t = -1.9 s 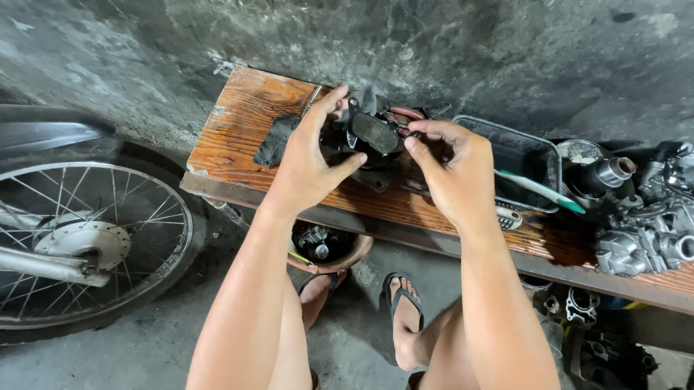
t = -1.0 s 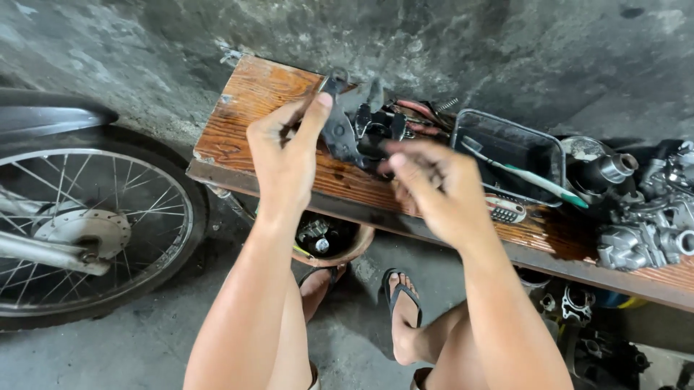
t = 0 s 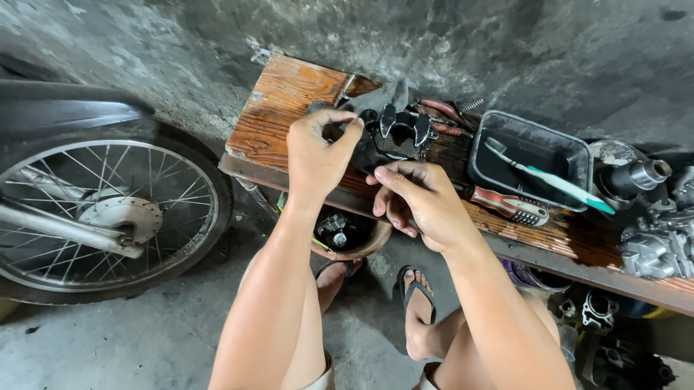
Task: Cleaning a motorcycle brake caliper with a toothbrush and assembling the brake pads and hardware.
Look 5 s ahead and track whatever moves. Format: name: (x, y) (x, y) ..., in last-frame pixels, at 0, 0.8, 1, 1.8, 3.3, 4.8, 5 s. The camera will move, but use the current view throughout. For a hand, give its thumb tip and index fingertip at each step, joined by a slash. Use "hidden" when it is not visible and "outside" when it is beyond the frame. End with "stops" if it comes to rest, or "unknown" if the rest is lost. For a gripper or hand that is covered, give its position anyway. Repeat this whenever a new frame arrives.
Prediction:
grey rag: (363, 104) (363, 104) (363, 104) (363, 104) (390, 83) (426, 77) (418, 86)
left hand: (358, 120)/(357, 116) (358, 107)/(357, 95) (365, 107)/(375, 92) (417, 158)/(419, 110) (374, 67)/(374, 58) (351, 80)/(381, 77) (363, 81)/(385, 81)
right hand: (378, 169)/(369, 182) (404, 164)/(398, 178) (418, 159)/(411, 174) (459, 143)/(450, 132) (512, 124)/(506, 111) (423, 103)/(416, 111) (429, 106)/(425, 111)

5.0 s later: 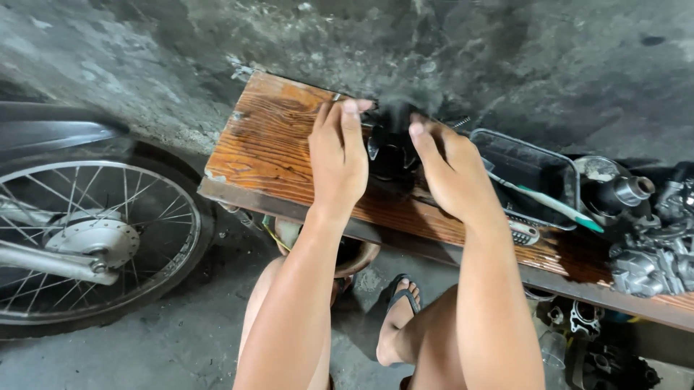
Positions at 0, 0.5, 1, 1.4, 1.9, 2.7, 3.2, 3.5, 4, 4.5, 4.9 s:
black brake caliper: (390, 153) (390, 153) (385, 157) (355, 126) (289, 92) (286, 102) (284, 93) (293, 88) (337, 105) (350, 102) (349, 106)
grey rag: (403, 108) (400, 111) (400, 111) (400, 111) (400, 111) (400, 111) (400, 111) (401, 121) (393, 114) (377, 126) (395, 91)
left hand: (348, 106)/(370, 104) (313, 103)/(339, 114) (320, 108)/(340, 126) (288, 102)/(290, 99) (265, 118)/(238, 97) (321, 118)/(266, 87) (311, 108)/(265, 75) (314, 117)/(277, 79) (366, 128)/(318, 73) (369, 127)/(339, 74) (376, 130)/(330, 73)
right hand: (416, 130)/(412, 133) (398, 176)/(410, 127) (385, 175)/(396, 136) (363, 135)/(387, 103) (289, 115)/(319, 87) (342, 110)/(340, 92) (390, 108)/(390, 90) (406, 135)/(414, 108) (368, 110)/(375, 101) (356, 116)/(355, 104) (406, 88)/(407, 65)

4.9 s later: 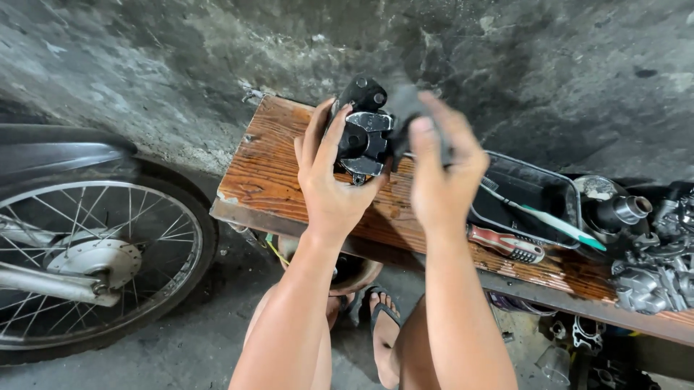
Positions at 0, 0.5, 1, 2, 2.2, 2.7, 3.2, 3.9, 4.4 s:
black brake caliper: (363, 132) (339, 125) (339, 122) (359, 137) (377, 147) (400, 173) (372, 169) (372, 170) (368, 173)
grey rag: (412, 121) (425, 146) (415, 140) (404, 148) (409, 152) (424, 161) stops
green and white toothbrush: (541, 216) (541, 216) (541, 216) (541, 216) (541, 216) (541, 216) (521, 201) (528, 209) (530, 202)
left hand: (389, 155)/(348, 104) (349, 145)/(329, 119) (328, 137)/(333, 119) (381, 158)/(344, 107) (395, 177)/(357, 111) (413, 204)/(388, 141) (391, 197)/(356, 147) (398, 193)/(359, 145) (340, 199)/(351, 158)
right hand: (420, 117)/(420, 96) (448, 115)/(438, 113) (431, 112)/(430, 99) (416, 133)/(420, 113) (392, 164)/(403, 131) (518, 180)/(514, 172) (515, 195)/(512, 190) (518, 217)/(518, 210) (521, 220)/(513, 216)

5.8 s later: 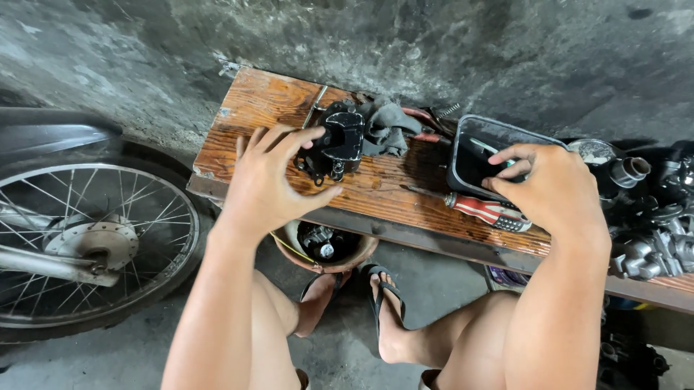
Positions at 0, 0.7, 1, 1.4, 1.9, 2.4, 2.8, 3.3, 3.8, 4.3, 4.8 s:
green and white toothbrush: (510, 163) (504, 163) (506, 163) (507, 161) (511, 157) (543, 153) (570, 154) (600, 154) (609, 151) (606, 135) (620, 132)
small metal bolt: hidden hidden hidden hidden hidden hidden (515, 151) (495, 154) (491, 144) (487, 142) (484, 148)
left hand: (340, 191)/(322, 131) (352, 189)/(329, 133) (349, 191)/(333, 136) (352, 178)/(350, 144) (389, 168)/(380, 134) (482, 161)/(489, 136) (499, 176)/(512, 145) (506, 171)/(502, 134) (500, 159)/(492, 130) (495, 163)/(488, 135) (490, 159)/(486, 138)
right hand: (493, 180)/(488, 169) (485, 178)/(487, 166) (493, 180)/(488, 166) (489, 180)/(484, 167) (480, 181)/(476, 169) (497, 157)/(506, 148) (509, 161)/(521, 148) (526, 163)/(528, 150) (546, 173)/(540, 160) (531, 168)/(542, 158) (552, 157)/(565, 147)

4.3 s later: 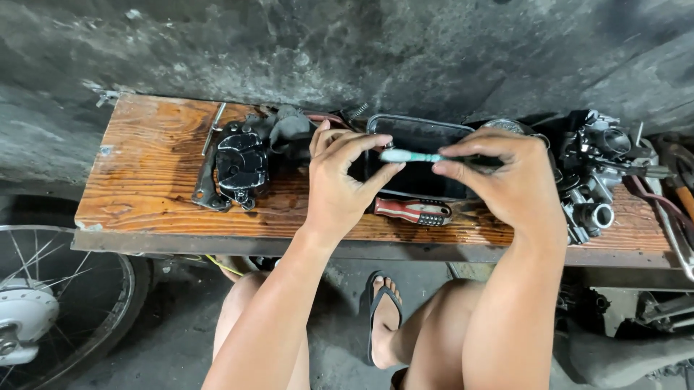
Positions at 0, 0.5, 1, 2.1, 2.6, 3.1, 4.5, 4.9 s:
green and white toothbrush: (439, 158) (461, 144) (455, 146) (450, 149) (442, 168) (445, 149) (450, 152) (454, 146)
left hand: (401, 165)/(388, 138) (396, 162)/(388, 142) (398, 161)/(385, 141) (402, 163)/(385, 141) (393, 158)/(389, 139) (399, 163)/(387, 151) (395, 160)/(388, 153) (401, 161)/(395, 150)
right hand: (432, 167)/(442, 156) (453, 152)/(462, 140) (445, 154)/(456, 140) (440, 157)/(448, 144) (443, 173)/(436, 167) (444, 155)/(448, 145) (450, 159)/(452, 149) (454, 153)/(458, 144)

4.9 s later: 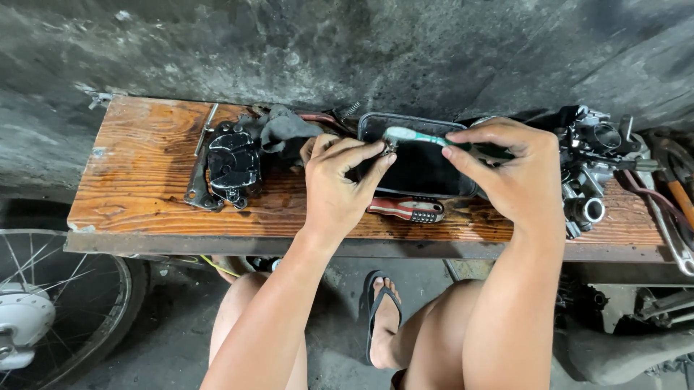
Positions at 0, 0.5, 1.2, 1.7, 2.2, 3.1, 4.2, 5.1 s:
right hand: (445, 149)/(449, 140) (449, 153)/(454, 145) (450, 149)/(456, 142) (454, 147)/(458, 138) (449, 154)/(454, 146) (442, 151)/(447, 144) (447, 153)/(451, 144) (458, 154)/(461, 147)

